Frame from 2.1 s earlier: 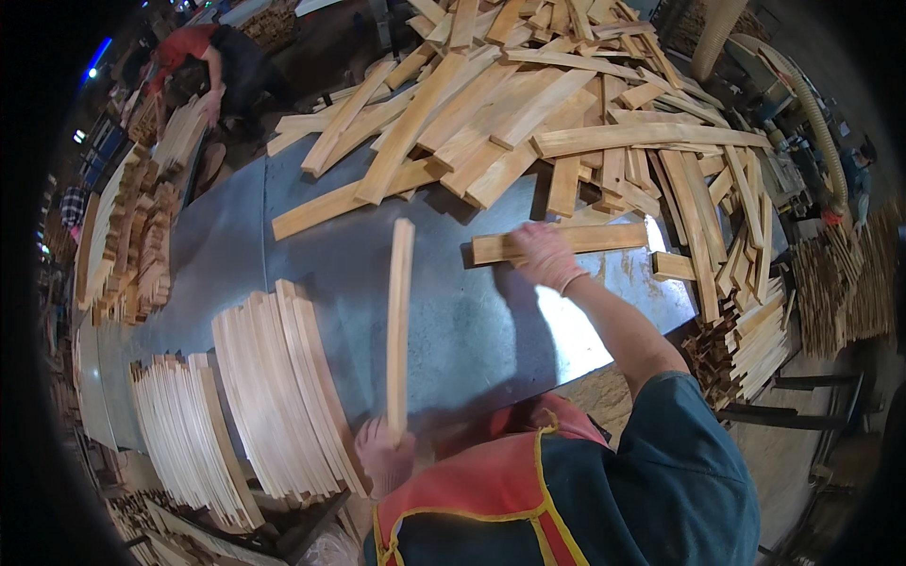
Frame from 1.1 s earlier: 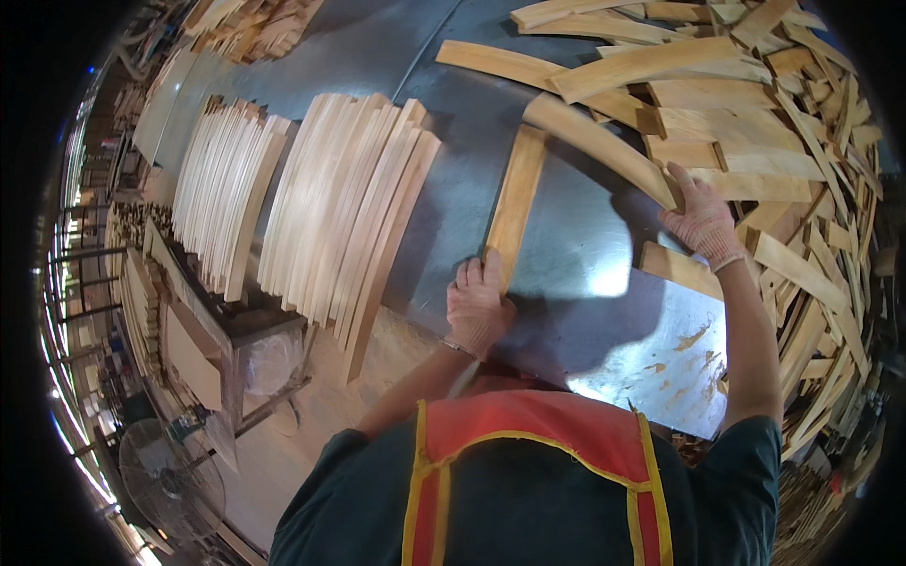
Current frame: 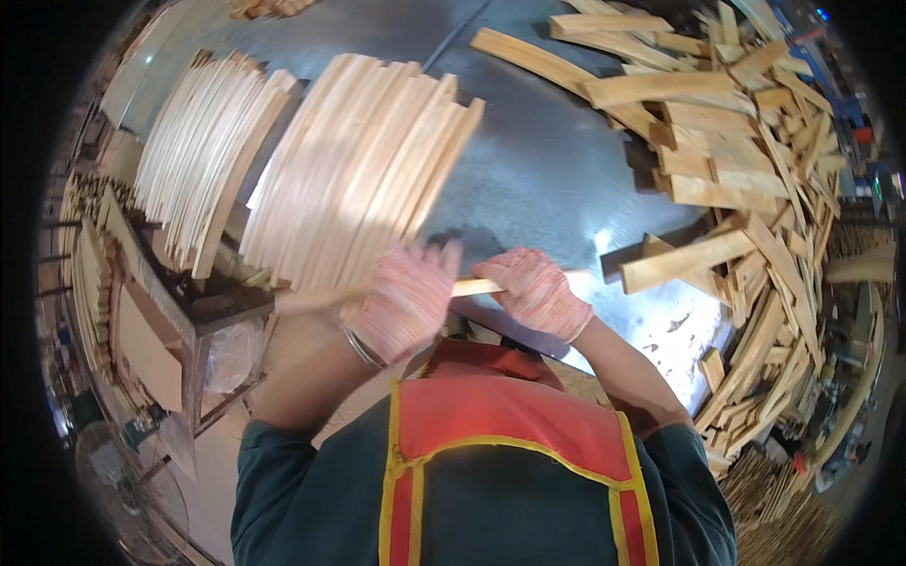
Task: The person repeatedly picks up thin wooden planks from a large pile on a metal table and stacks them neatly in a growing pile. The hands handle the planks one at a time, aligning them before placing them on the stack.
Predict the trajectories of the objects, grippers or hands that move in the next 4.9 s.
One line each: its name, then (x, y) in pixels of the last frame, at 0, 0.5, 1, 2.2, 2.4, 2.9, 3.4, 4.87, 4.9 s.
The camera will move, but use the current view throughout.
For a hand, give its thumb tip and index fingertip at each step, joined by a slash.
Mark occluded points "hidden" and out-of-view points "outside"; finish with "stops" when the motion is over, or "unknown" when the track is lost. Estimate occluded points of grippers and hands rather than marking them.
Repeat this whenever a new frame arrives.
curved wooden plank: (446, 290) (412, 233) (424, 239) (424, 239) (424, 239) (424, 239) hidden hidden hidden
curved wooden plank: (687, 259) (662, 266) (461, 250) (433, 240) (433, 240) (428, 250) (440, 255) (422, 249) (421, 249)
curved wooden plank: hidden hidden hidden (266, 143) (233, 174) (223, 201) (223, 201) hidden hidden
left hand: (454, 288)/(446, 260) (428, 237)/(415, 204) (302, 273)/(315, 277) (276, 211)/(267, 192) (236, 209)/(225, 184) (330, 336)/(333, 328) (329, 304)/(343, 306) (243, 204)/(230, 174) (246, 205)/(231, 173)
right hand: (500, 291)/(484, 268) (674, 279)/(665, 233) (501, 172)/(505, 187) (473, 251)/(498, 222) (425, 245)/(454, 225) (424, 246)/(444, 226) (448, 251)/(449, 248) (397, 304)/(413, 299) (391, 302)/(407, 295)

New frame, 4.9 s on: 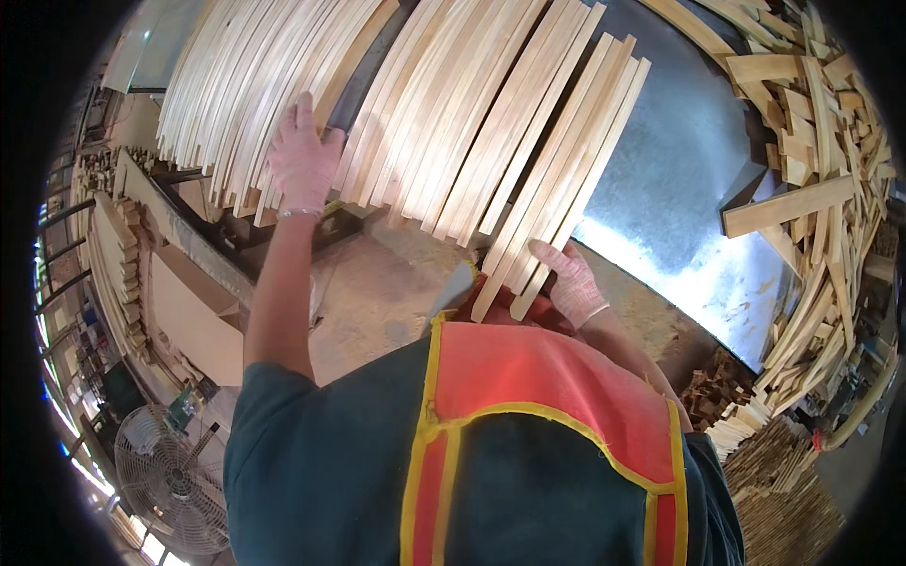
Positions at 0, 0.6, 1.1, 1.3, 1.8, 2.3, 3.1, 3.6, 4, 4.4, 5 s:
curved wooden plank: (592, 188) (654, 222) (571, 163) (571, 163) (571, 163) (571, 163) hidden hidden hidden hidden hidden
curved wooden plank: (566, 178) (585, 182) (413, 51) (339, 87) (331, 94) (331, 94) (331, 94) hidden hidden hidden hidden
curved wooden plank: hidden hidden hidden hidden hidden (505, 108) (376, 75) (360, 80) stops
bundle of wooden planks: (481, 127) (481, 127) (481, 127) (481, 127) (481, 127) (481, 127) (481, 127) (480, 101) (490, 86) (498, 79) hidden
left hand: (326, 131)/(303, 93) (607, 189)/(617, 181) (406, 123)/(392, 104) (321, 132)/(310, 102) (460, 251)/(473, 258) (516, 146)/(503, 145) (330, 137)/(324, 111) (376, 126)/(363, 138) (420, 61)/(393, 75) (438, 60)/(426, 57) unknown
right hand: (544, 243)/(542, 233) (642, 265)/(618, 248) (571, 212)/(578, 190) (579, 215)/(596, 191) (549, 197)/(555, 175) (542, 201)/(548, 178) (554, 202)/(556, 182) (547, 171)/(556, 166) (548, 110)/(573, 116) (550, 126)/(561, 109) (828, 105)/(845, 83)

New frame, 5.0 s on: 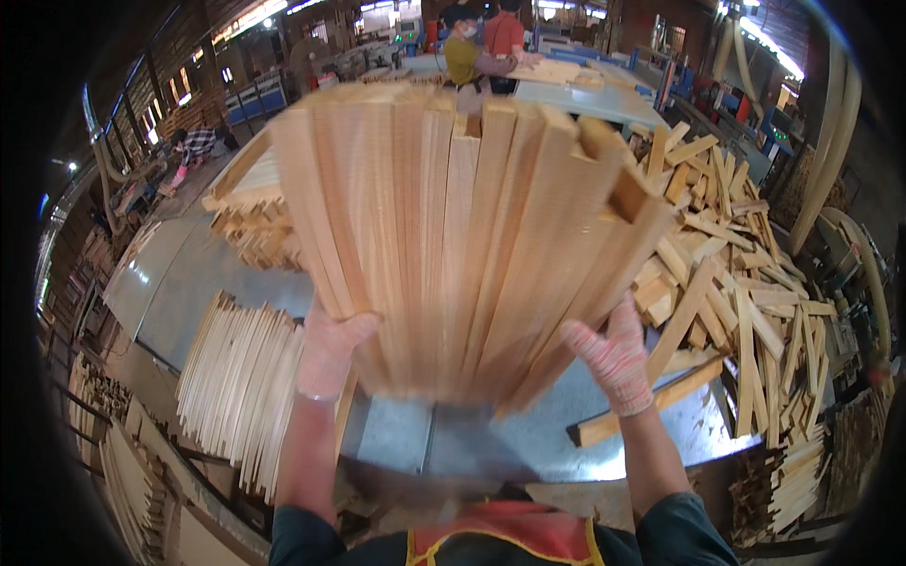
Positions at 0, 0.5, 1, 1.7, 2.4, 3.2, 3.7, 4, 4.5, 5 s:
bundle of wooden planks: (453, 248) (467, 412) (463, 420) (458, 418) (452, 424) (452, 424) (454, 420) (459, 414) (427, 406) (368, 376)
few curved wooden planks: hidden hidden hidden (444, 418) (451, 396) (349, 398) (268, 383) stops
left hand: (382, 313)/(366, 276) (397, 413)/(396, 389) (391, 459)/(384, 445) (446, 498)/(456, 501) (405, 484)/(391, 448) (352, 427)/(331, 403) (383, 426)/(374, 418) (380, 437)/(373, 433) (500, 470)/(500, 450) (403, 451)/(406, 438)
right hand: (565, 327)/(590, 274) (549, 444)/(547, 419) (545, 435)/(552, 410) (524, 432)/(540, 400) (466, 437)/(457, 393) (557, 455)/(568, 425) (523, 436)/(528, 418) (518, 442)/(529, 417) (488, 412)/(504, 403) (394, 403)/(415, 392)

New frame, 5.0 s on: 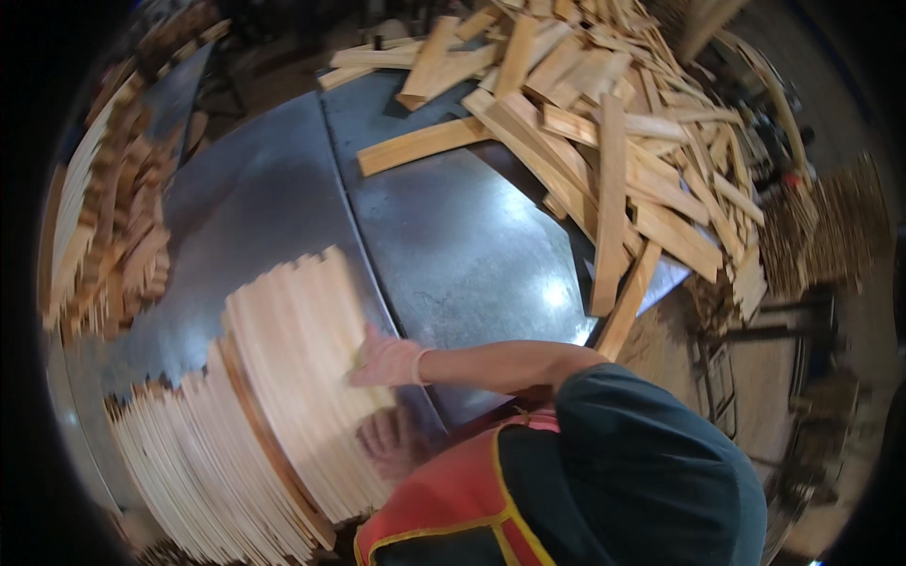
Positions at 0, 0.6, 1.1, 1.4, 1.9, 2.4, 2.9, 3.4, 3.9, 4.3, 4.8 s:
bundle of wooden planks: (311, 375) (280, 408) stops
brown curved wooden plank: (627, 301) (627, 301) (607, 343) (475, 342) (278, 401) (289, 404) stops
curved wooden plank: hidden (411, 250) (411, 250) (411, 250) (411, 250) (402, 247) (350, 292) (328, 388) (366, 382) stops
curved wooden plank: (610, 205) (610, 205) (610, 205) (610, 205) (574, 245) (569, 215) (545, 207) (350, 382) (365, 377) stops
curved wooden plank: hidden hidden (510, 239) (510, 239) (510, 239) (510, 239) (510, 239) (510, 239) (510, 239) (511, 253) (448, 336)
pale curved wooden plank: hidden hidden hidden hidden hidden (604, 196) (604, 196) (604, 196) (604, 196) (615, 219) (605, 239)
left hand: (406, 425)/(400, 410) (420, 418)/(393, 388) (526, 411)/(514, 375) (467, 436)/(450, 413) (307, 451)/(271, 438) (367, 276)/(354, 240) (353, 341)/(328, 319) (371, 407)/(335, 395) (458, 309)/(457, 253) (496, 276)/(491, 227) (462, 397)/(450, 381)
right hand: (356, 379)/(364, 346) (639, 285)/(640, 283) (583, 323)/(574, 311) (478, 396)/(458, 383) (582, 303)/(589, 283) (569, 269)/(587, 222) (553, 265)/(555, 214) (419, 455)/(397, 432) (695, 301)/(705, 295) (602, 286)/(615, 246) (580, 296)/(558, 271)

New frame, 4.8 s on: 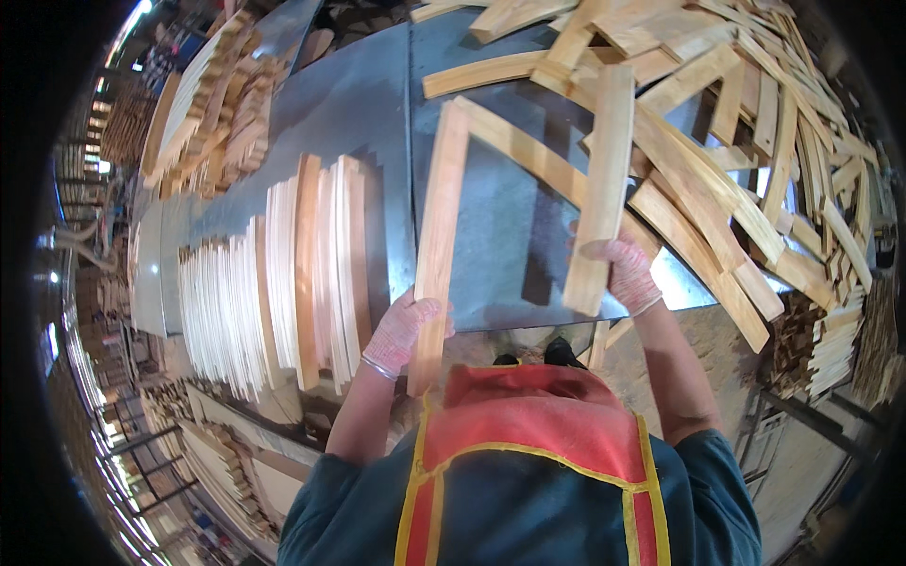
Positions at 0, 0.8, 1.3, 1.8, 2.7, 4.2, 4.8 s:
curved wooden plank: (439, 241) (351, 257) (358, 270) (358, 270) hidden hidden hidden
pale curved wooden plank: (606, 184) (367, 252) (373, 265) (373, 265) hidden hidden hidden
curved wooden plank: (672, 170) (672, 170) (641, 147) (528, 197) (373, 251) (358, 265) hidden
curved wooden plank: (552, 170) (552, 170) (552, 170) (552, 170) (547, 170) (355, 226) (364, 266)
curved wooden plank: (704, 262) (704, 262) (704, 262) (698, 266) (698, 269) (437, 262) (384, 267)
pale curved wooden plank: (729, 255) (729, 255) (729, 255) (729, 255) (729, 255) (729, 255) (709, 262)
left hand: (441, 304)/(444, 288) (383, 290)/(358, 260) (527, 296)/(520, 252) (507, 289)/(504, 270) (426, 331)/(406, 289) (348, 337)/(337, 326) (332, 319)/(301, 299)
right hand: (590, 251)/(583, 220) (492, 288)/(499, 253) (692, 254)/(703, 219) (700, 286)/(706, 244) (583, 211)/(580, 177) (458, 182)/(462, 179) (636, 202)/(649, 171)

